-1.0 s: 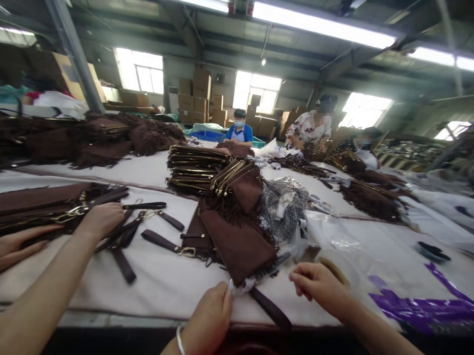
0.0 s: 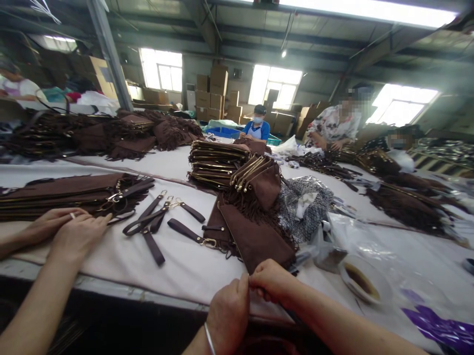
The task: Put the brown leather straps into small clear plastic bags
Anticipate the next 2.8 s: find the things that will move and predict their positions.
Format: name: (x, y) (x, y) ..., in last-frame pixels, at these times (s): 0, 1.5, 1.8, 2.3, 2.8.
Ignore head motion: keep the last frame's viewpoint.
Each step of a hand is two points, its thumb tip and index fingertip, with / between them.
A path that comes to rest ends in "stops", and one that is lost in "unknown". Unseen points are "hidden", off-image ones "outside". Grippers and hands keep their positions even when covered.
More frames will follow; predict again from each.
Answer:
left hand: (240, 292)/(248, 278) (249, 288)/(254, 304) (249, 281)/(249, 301) (246, 280)/(241, 291) (248, 282)/(248, 301)
right hand: (251, 284)/(255, 289) (258, 283)/(263, 303) (257, 283)/(266, 308) (256, 277)/(257, 299) (254, 285)/(247, 278)

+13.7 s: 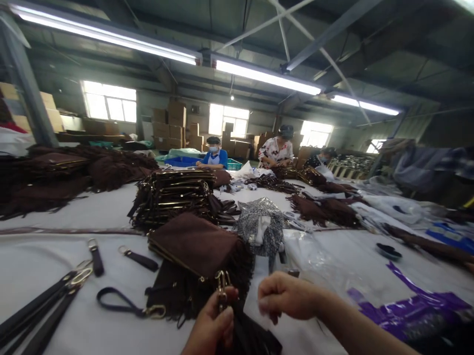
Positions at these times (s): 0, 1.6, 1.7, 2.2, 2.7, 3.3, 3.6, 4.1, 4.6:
brown leather strap with gold clasp: (222, 304) (232, 352) outside (228, 352) (236, 352) (243, 342) (248, 344) (246, 347) (240, 331)
small clear plastic bag: hidden outside outside outside outside outside outside outside (249, 349)
left hand: (232, 307)/(234, 294) outside outside outside (245, 348)/(245, 354) (253, 350)/(255, 349) outside (232, 294)/(235, 299) (234, 299)/(236, 301)
right hand: (262, 302)/(264, 312) (252, 352)/outside (249, 352)/outside outside outside outside outside outside (231, 297)/(235, 300)

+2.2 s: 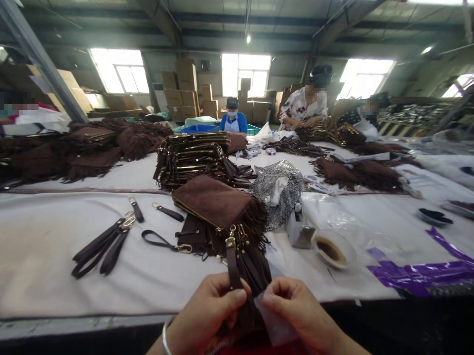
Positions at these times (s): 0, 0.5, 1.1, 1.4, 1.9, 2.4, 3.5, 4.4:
brown leather strap with gold clasp: (236, 279) (243, 280) (249, 275) (254, 277) (253, 278) (248, 267) (238, 260) (233, 264)
small clear plastic bag: (274, 319) (276, 322) (276, 322) (278, 320) (274, 320) (254, 280) (240, 264) (235, 270)
left hand: (249, 294)/(253, 299) (251, 278)/(251, 282) (258, 281)/(260, 281) (268, 295)/(267, 294) (241, 240)/(244, 244) (243, 244)/(245, 246) (228, 254)/(231, 259) (225, 239)/(227, 245)
right hand: (262, 298)/(269, 304) (264, 303)/(265, 305) (266, 306)/(262, 308) (267, 304)/(263, 298) (264, 299)/(265, 293) (240, 242)/(244, 245) (233, 238)/(228, 231) (230, 228)/(231, 234)

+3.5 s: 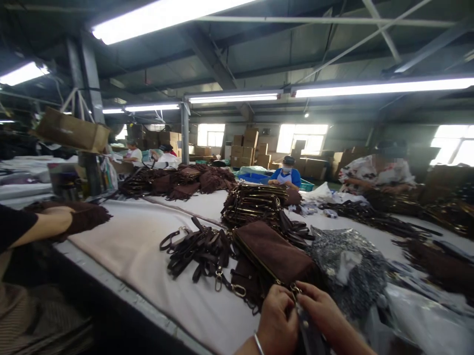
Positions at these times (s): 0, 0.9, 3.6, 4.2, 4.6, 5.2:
brown leather strap with gold clasp: (304, 323) (298, 324) outside outside (316, 351) (310, 351)
small clear plastic bag: (306, 329) (300, 332) outside outside outside (311, 354)
left hand: (293, 309)/(298, 315) (291, 289)/(291, 297) (308, 314)/(315, 325) (307, 297)/(311, 306) (299, 290)/(303, 299) (301, 297)/(302, 307)
right hand: (298, 294)/(290, 284) (295, 280)/(294, 288) outside (321, 337)/outside (313, 346)/outside (308, 353)/outside

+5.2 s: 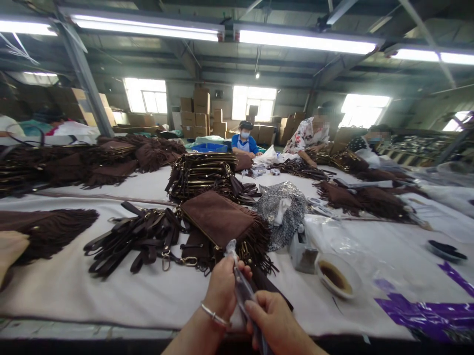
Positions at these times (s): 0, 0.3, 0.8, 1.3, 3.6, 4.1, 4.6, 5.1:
brown leather strap with gold clasp: (246, 296) (246, 286) (233, 308) (219, 296) (222, 277) (214, 286) (209, 291) (214, 289)
small clear plastic bag: (247, 298) (247, 288) (233, 308) (219, 296) (223, 271) (216, 278) (210, 287) (215, 283)
left hand: (241, 255)/(241, 262) (238, 255)/(240, 253) (233, 268)/(236, 281) (214, 270)/(230, 283) (228, 276)/(231, 291) (215, 290)/(220, 294) (212, 295)/(209, 281) (211, 293)/(216, 301)
right hand: (244, 299)/(250, 314) (245, 296)/(252, 312) (239, 303)/(246, 327) (230, 268)/(229, 276) (308, 266)/(309, 275) (219, 279)/(223, 295) (216, 283)/(219, 295) (226, 287)/(228, 299)

